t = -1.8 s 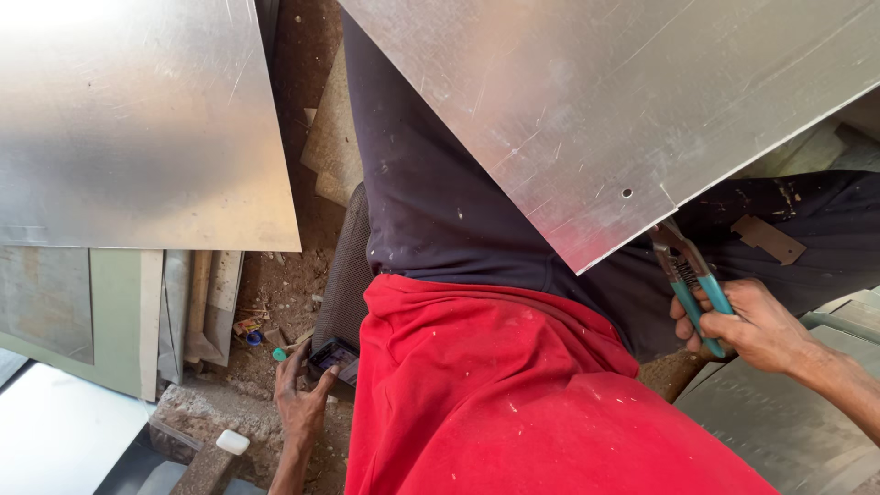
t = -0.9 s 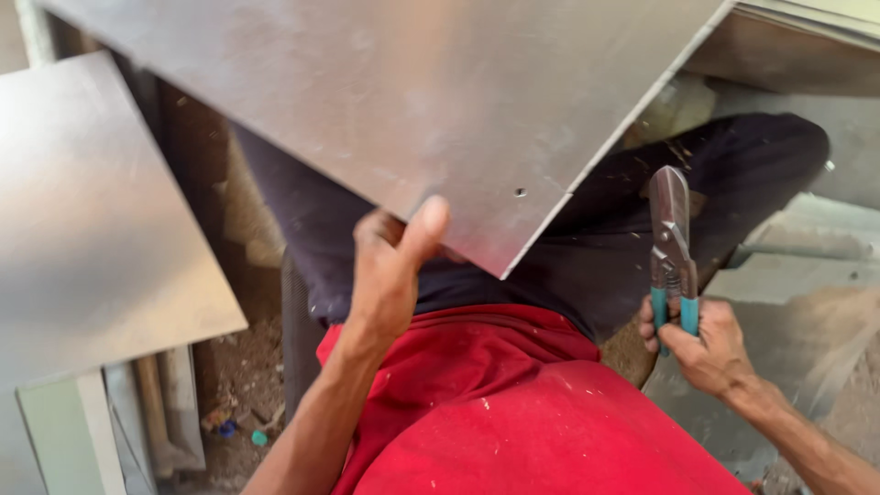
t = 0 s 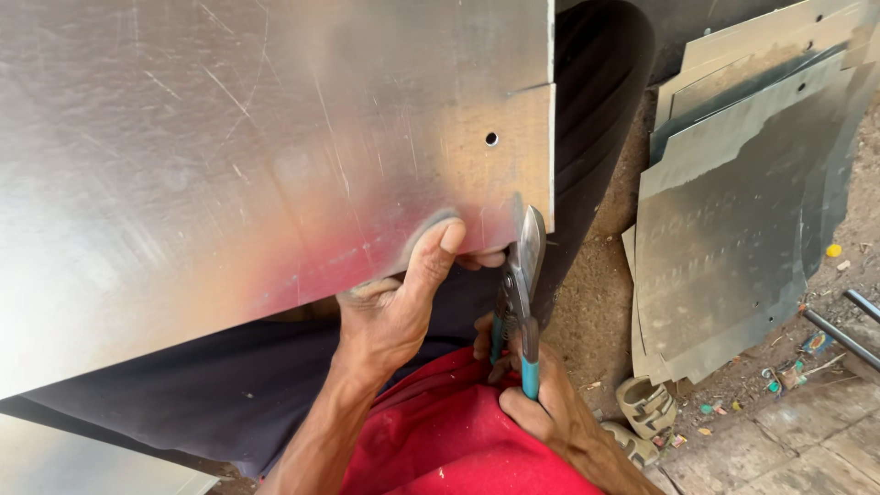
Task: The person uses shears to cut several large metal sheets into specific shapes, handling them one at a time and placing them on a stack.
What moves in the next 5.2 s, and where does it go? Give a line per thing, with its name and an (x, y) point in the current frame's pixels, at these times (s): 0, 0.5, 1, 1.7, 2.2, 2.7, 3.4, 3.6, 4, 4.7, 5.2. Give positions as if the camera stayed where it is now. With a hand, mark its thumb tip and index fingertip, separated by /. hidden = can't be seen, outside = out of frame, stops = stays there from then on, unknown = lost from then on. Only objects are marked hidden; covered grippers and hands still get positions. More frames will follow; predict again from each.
teal-handled metal shears: (521, 296) (512, 282) (504, 259) (606, 310) (565, 274) (566, 255) (493, 291) (469, 301) (450, 305) (509, 299) (501, 303)
large shiny metal sheet with notched corners: (261, 144) (263, 140) (249, 135) (170, 89) (299, 23) (287, 49) (217, 150) (240, 162) (222, 165) (150, 191) (201, 142)
left hand: (452, 232)/(462, 226) (439, 255)/(442, 244) (432, 269)/(436, 258) (425, 289)/(439, 272) (585, 211)/(580, 199) (569, 200)/(570, 189) (336, 363)/(303, 321) (319, 381)/(288, 337) (309, 395)/(278, 355) (257, 398)/(247, 356) (449, 266)/(456, 243)
right hand: (509, 395)/(481, 328) (497, 371)/(479, 335) (472, 341)/(462, 317) (551, 370)/(542, 347) (515, 370)/(495, 341) (516, 354)/(498, 340) (570, 369)/(506, 317) (541, 367)/(493, 322) (505, 353)/(503, 333) (549, 368)/(538, 351) (493, 396)/(480, 361)

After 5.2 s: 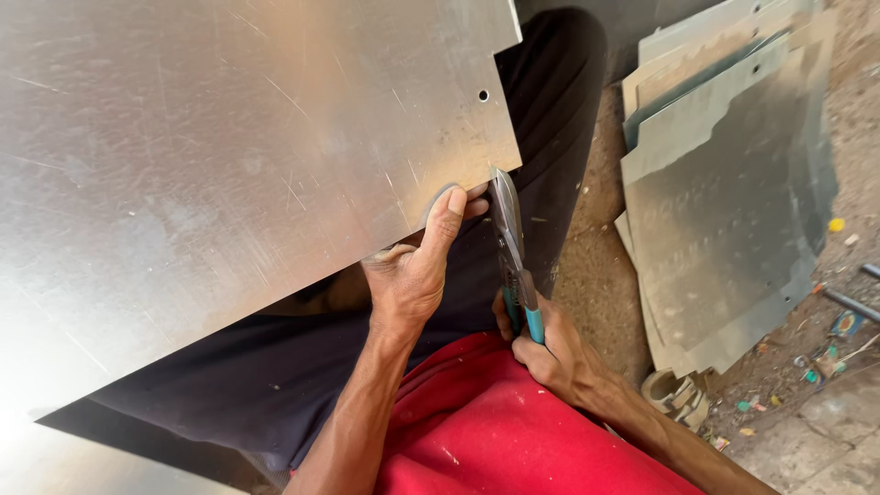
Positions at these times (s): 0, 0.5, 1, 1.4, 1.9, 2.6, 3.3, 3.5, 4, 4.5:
teal-handled metal shears: (514, 257) (494, 277) (523, 270) (492, 261) (541, 251) (496, 250) (517, 288) (467, 289) (463, 262) (466, 240)
large shiny metal sheet with notched corners: (234, 144) (202, 191) (227, 173) (230, 160) (226, 171) (243, 148) (238, 178) (198, 209) (192, 216) (178, 187)
left hand: (455, 199)/(459, 182) (388, 241)/(397, 231) (419, 236)/(424, 224) (455, 214)/(448, 198) (432, 220)/(444, 208) (471, 193)/(463, 175) (272, 284)/(271, 272) (275, 289)/(273, 271) (273, 283)/(280, 262) (410, 193)/(413, 177)
right hand: (520, 345)/(502, 317) (532, 357)/(507, 327) (558, 340)/(549, 328) (483, 364)/(468, 340) (590, 326)/(579, 303) (484, 350)/(476, 332) (556, 363)/(522, 325) (517, 363)/(478, 326) (519, 325)/(515, 311) (464, 350)/(449, 324)

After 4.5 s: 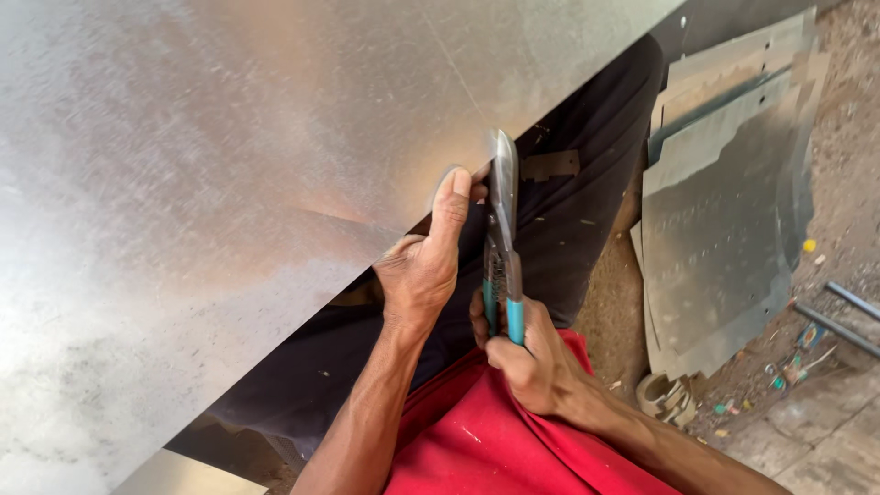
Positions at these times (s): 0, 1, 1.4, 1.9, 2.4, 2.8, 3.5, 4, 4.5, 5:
teal-handled metal shears: (503, 241) (505, 275) (426, 332) (229, 458) (171, 454) (340, 365) (450, 279) (460, 413) stops
large shiny metal sheet with notched corners: (241, 158) (235, 182) (139, 304) (92, 344) (68, 333) (159, 273) (152, 264) (155, 230) (116, 235) (191, 145)
small brown metal marking template: (551, 165) (551, 165) (551, 165) (551, 165) (551, 165) (551, 165) (551, 165) (551, 165) (478, 175) (499, 181)
left hand: (463, 188)/(464, 173) (252, 357)/(254, 326) (202, 401)/(175, 401) (211, 384)/(227, 358) (184, 389)/(192, 357) (380, 273)/(384, 245) (378, 219)/(413, 206) (397, 220)/(396, 185) (156, 458)/(153, 430) (382, 256)/(407, 279)
right hand: (496, 348)/(478, 323) (555, 296)/(542, 289) (551, 301)/(534, 298) (492, 359)/(452, 336) (469, 326)/(465, 305) (515, 370)/(490, 335) (563, 286)/(567, 269) (520, 248)/(512, 217) (482, 195)/(483, 163) (510, 186)/(520, 165)

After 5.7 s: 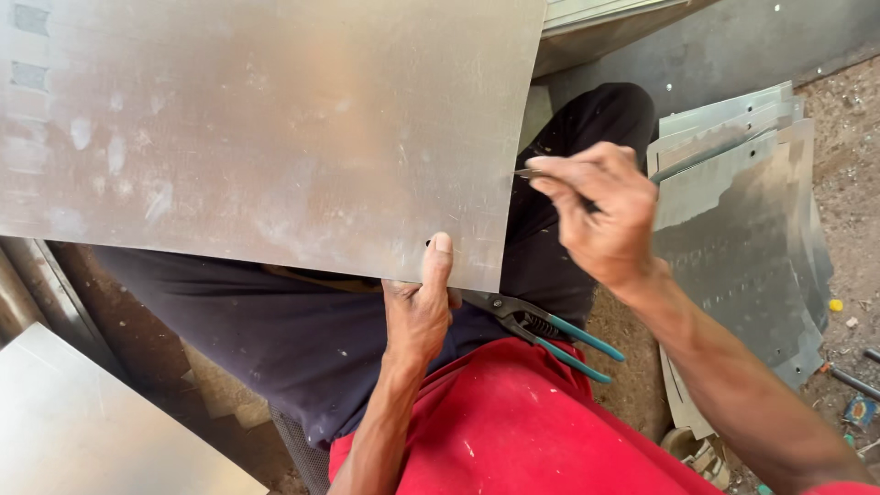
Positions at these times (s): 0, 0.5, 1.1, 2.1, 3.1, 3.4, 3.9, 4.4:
teal-handled metal shears: (533, 323) (533, 323) (533, 323) (533, 323) (545, 321) (611, 283) (615, 242) (589, 299)
large shiny metal sheet with notched corners: (275, 124) (269, 138) (261, 136) (252, 129) (428, 101) (463, 98) (491, 87) (401, 115)
small brown metal marking template: (533, 175) (518, 152) (501, 204) (527, 146) (535, 247) stops
left hand: (445, 238)/(458, 264) (445, 238)/(450, 271) (446, 237)/(454, 256) (437, 232)/(444, 258) (532, 202)/(527, 201) (571, 178)/(568, 181) (582, 176)/(582, 180) (506, 202)/(501, 196)
right hand: (536, 179)/(542, 160) (540, 193)/(529, 189) (527, 190)/(526, 183) (531, 156)/(523, 134) (590, 363)/(577, 342) (616, 362)/(596, 340) (614, 332)/(595, 314) (614, 350)/(600, 335)

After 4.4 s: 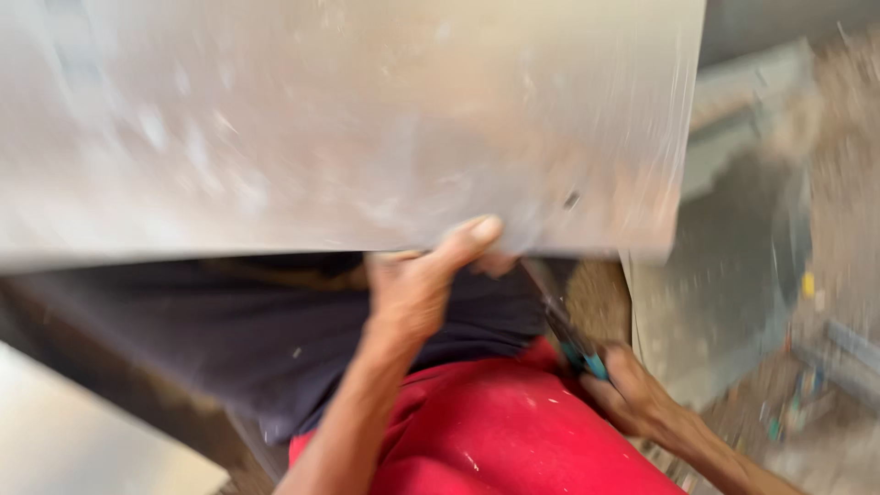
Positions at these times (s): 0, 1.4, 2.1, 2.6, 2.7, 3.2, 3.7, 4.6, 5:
teal-handled metal shears: (567, 327) (461, 309) (447, 289) (444, 306) (482, 325) (516, 262) (403, 252) (546, 268) (556, 260)
large shiny metal sheet with notched corners: (344, 124) (128, 249) (69, 250) (76, 246) (76, 246) (147, 197) (47, 291) (291, 98) (389, 77)
left hand: (481, 225)/(478, 215) (344, 341)/(351, 341) (346, 344)/(351, 346) (312, 353)/(294, 343) (290, 335)/(250, 318) (328, 298)/(349, 293) (202, 377)/(206, 332) (489, 208)/(491, 205) (537, 184)/(538, 183)
right hand: (586, 379)/(574, 359) (514, 368)/(490, 336) (529, 357)/(527, 345) (514, 360)/(503, 334) (544, 361)/(524, 328) (554, 303)/(542, 295) (494, 282)/(458, 266) (534, 358)/(508, 305) (537, 340)/(521, 280)

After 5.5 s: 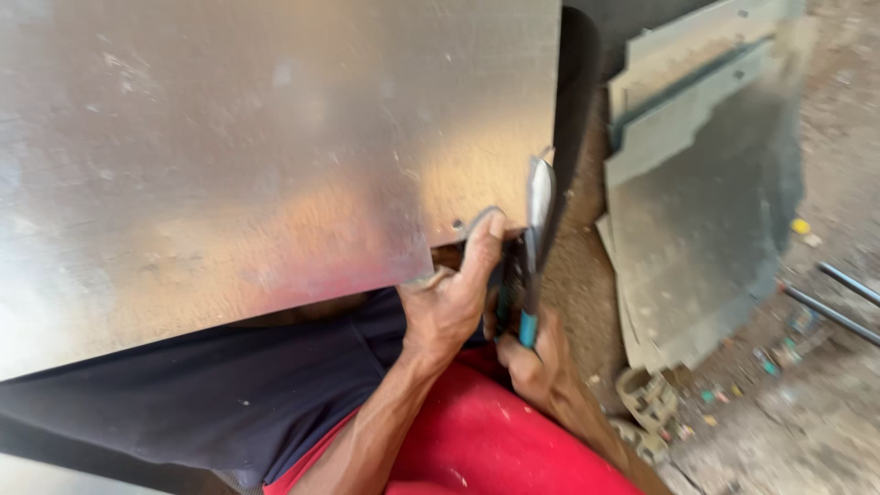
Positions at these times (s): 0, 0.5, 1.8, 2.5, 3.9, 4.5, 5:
teal-handled metal shears: (531, 254) (454, 288) (468, 375) stops
large shiny metal sheet with notched corners: (268, 151) (207, 165) (149, 70) (817, 95) stops
large metal sheet with ring mark: outside outside outside (308, 17) (148, 78) (214, 83) (225, 80)
small brown metal marking template: (483, 271) (483, 271) (483, 271) (483, 271) (566, 221) (580, 192) (592, 167)
left hand: (488, 226)/(482, 213) (347, 321)/(343, 324) (135, 328)/(156, 299) outside (374, 208)/(461, 120) (393, 197)/(469, 122) (407, 201)/(478, 128)
right hand: (505, 343)/(491, 323) (529, 333)/(516, 313) (479, 324)/(484, 299) (306, 303)/(307, 318) (553, 246)/(557, 231) (590, 167)/(600, 145) (579, 180)/(590, 154)

